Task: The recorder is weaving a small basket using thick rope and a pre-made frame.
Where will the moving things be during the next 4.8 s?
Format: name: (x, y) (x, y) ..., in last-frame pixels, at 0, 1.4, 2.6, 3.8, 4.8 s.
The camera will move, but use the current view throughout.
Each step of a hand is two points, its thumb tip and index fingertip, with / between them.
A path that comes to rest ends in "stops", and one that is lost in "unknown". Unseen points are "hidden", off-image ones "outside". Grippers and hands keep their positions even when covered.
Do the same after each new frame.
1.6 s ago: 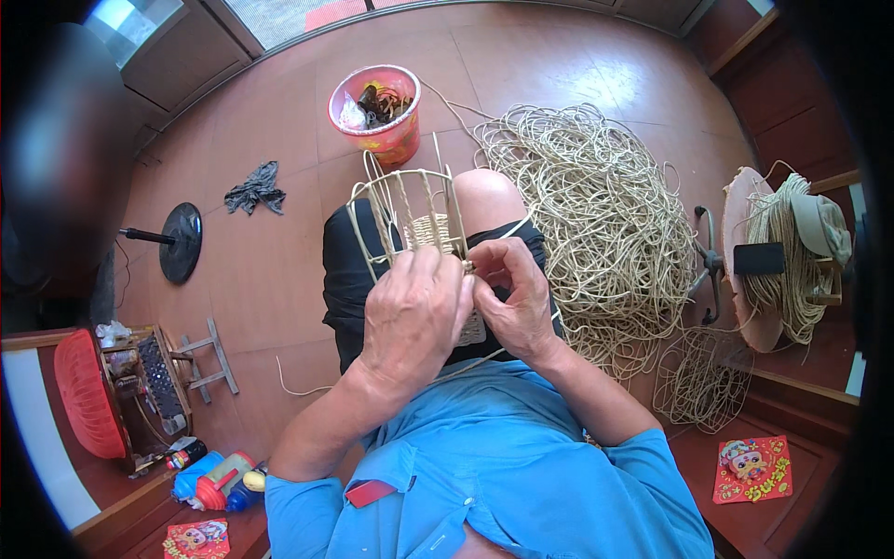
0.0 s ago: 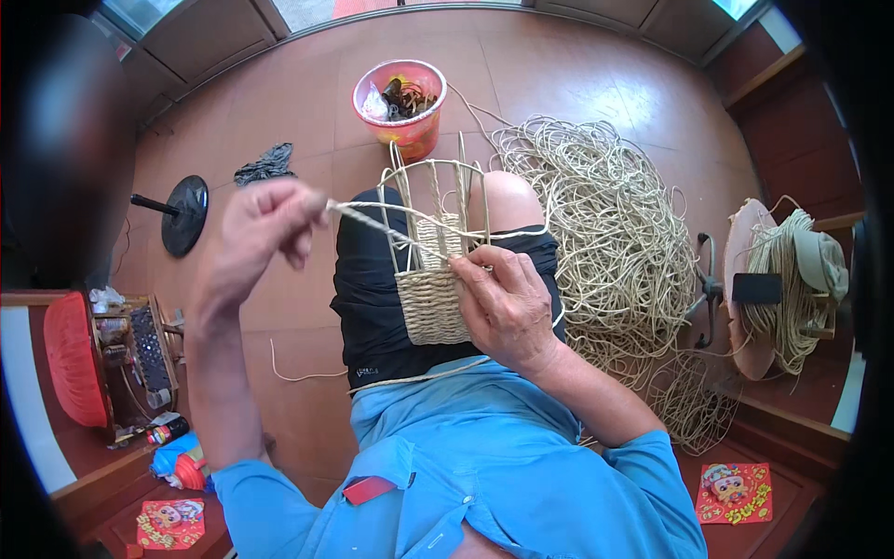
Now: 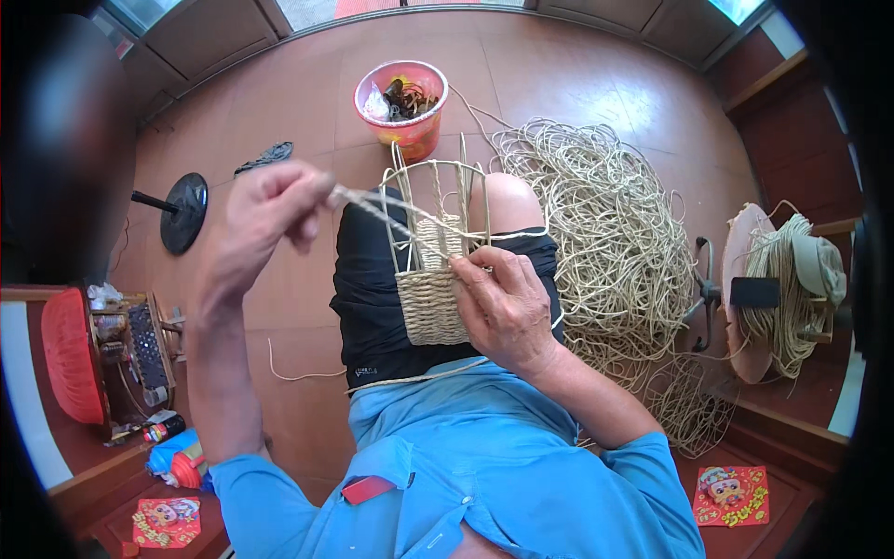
beige weaving rope strand: (366, 200) (424, 169) (357, 194) (349, 266) (383, 262)
left hand: (330, 187)/(327, 206) (440, 269)/(424, 197) (335, 198)/(328, 173) (313, 262)/(329, 237) (382, 265)/(390, 240)
right hand: (469, 289)/(457, 259) (458, 288)/(458, 262) (427, 302)/(413, 268) (404, 296)/(401, 276) (397, 283)/(409, 286)

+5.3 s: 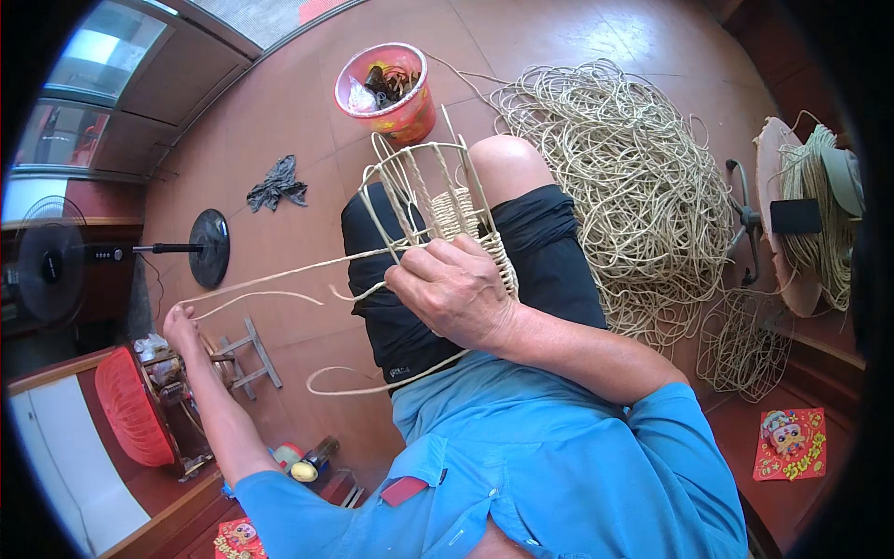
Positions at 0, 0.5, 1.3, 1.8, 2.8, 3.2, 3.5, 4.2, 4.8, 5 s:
beige weaving rope strand: (272, 275) (373, 258) (382, 258) (265, 310) (365, 262) (367, 283) (328, 263) (350, 358) (315, 326) (303, 359)
left hand: (183, 292)/(183, 288) (354, 265)/(364, 261) (369, 261)/(379, 257) (187, 346)/(191, 346) (400, 256)/(406, 247) (381, 257)/(378, 257) (302, 277)/(313, 257) (259, 346)/(256, 333) (263, 357)/(266, 360) (235, 420)/(234, 428)
right hand: (405, 285)/(411, 284) (410, 284)/(413, 281) (404, 281)/(411, 277) (413, 268)/(425, 269) (420, 272)/(424, 265) (421, 275)/(419, 263) (409, 277)/(409, 269) (411, 263)/(418, 254) stops

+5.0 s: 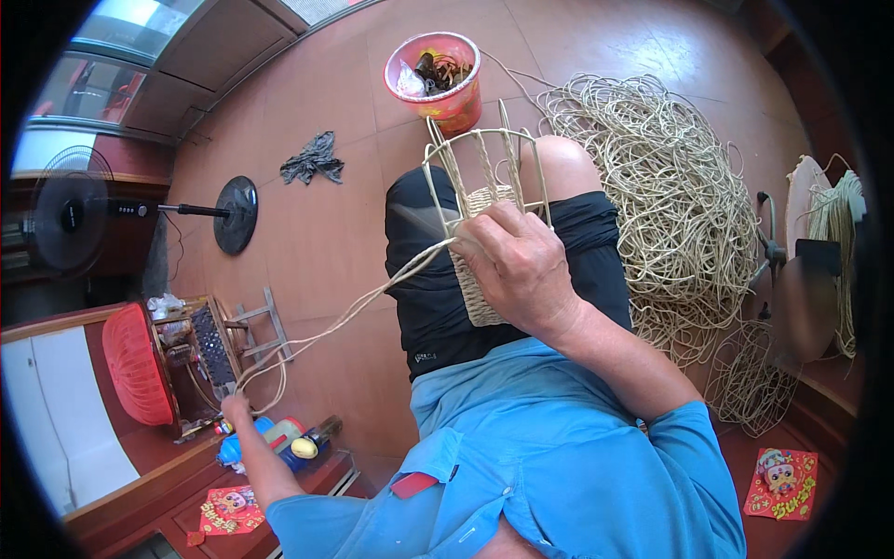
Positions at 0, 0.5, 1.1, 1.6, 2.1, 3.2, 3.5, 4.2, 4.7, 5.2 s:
beige weaving rope strand: (319, 335) (382, 286) (389, 260) (390, 230) (400, 222) (432, 203) (462, 202) (572, 189) (586, 157) (525, 110)
left hand: (242, 388)/(239, 396) (323, 302)/(319, 283) (450, 268)/(447, 254) (460, 217)/(453, 206) (461, 217)/(460, 210) (468, 236)/(467, 214) (466, 242)/(462, 212) (499, 247)/(501, 234) (506, 208)/(499, 209) (514, 212)/(508, 203)
right hand: (463, 246)/(468, 240) (467, 244)/(472, 235) (475, 232)/(481, 226) (466, 199)/(472, 187) (483, 190)/(454, 151) (506, 236)/(505, 218) (513, 242)/(510, 234) (601, 183)/(595, 178) (602, 178)/(609, 159) (544, 192)/(521, 144)

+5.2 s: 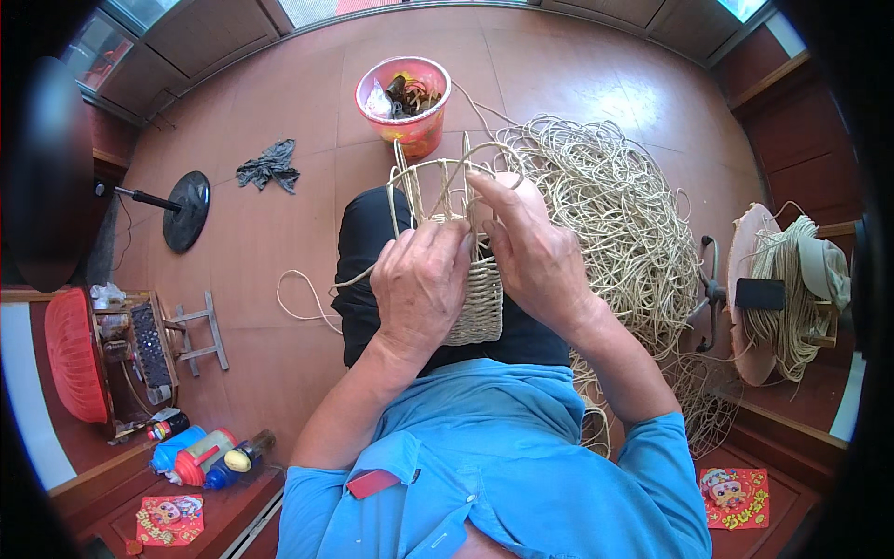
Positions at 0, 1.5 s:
beige weaving rope strand: (492, 145) (508, 247)
left hand: (466, 240)/(461, 231) (463, 272)/(468, 258)
right hand: (497, 223)/(483, 177) (520, 244)/(531, 232)

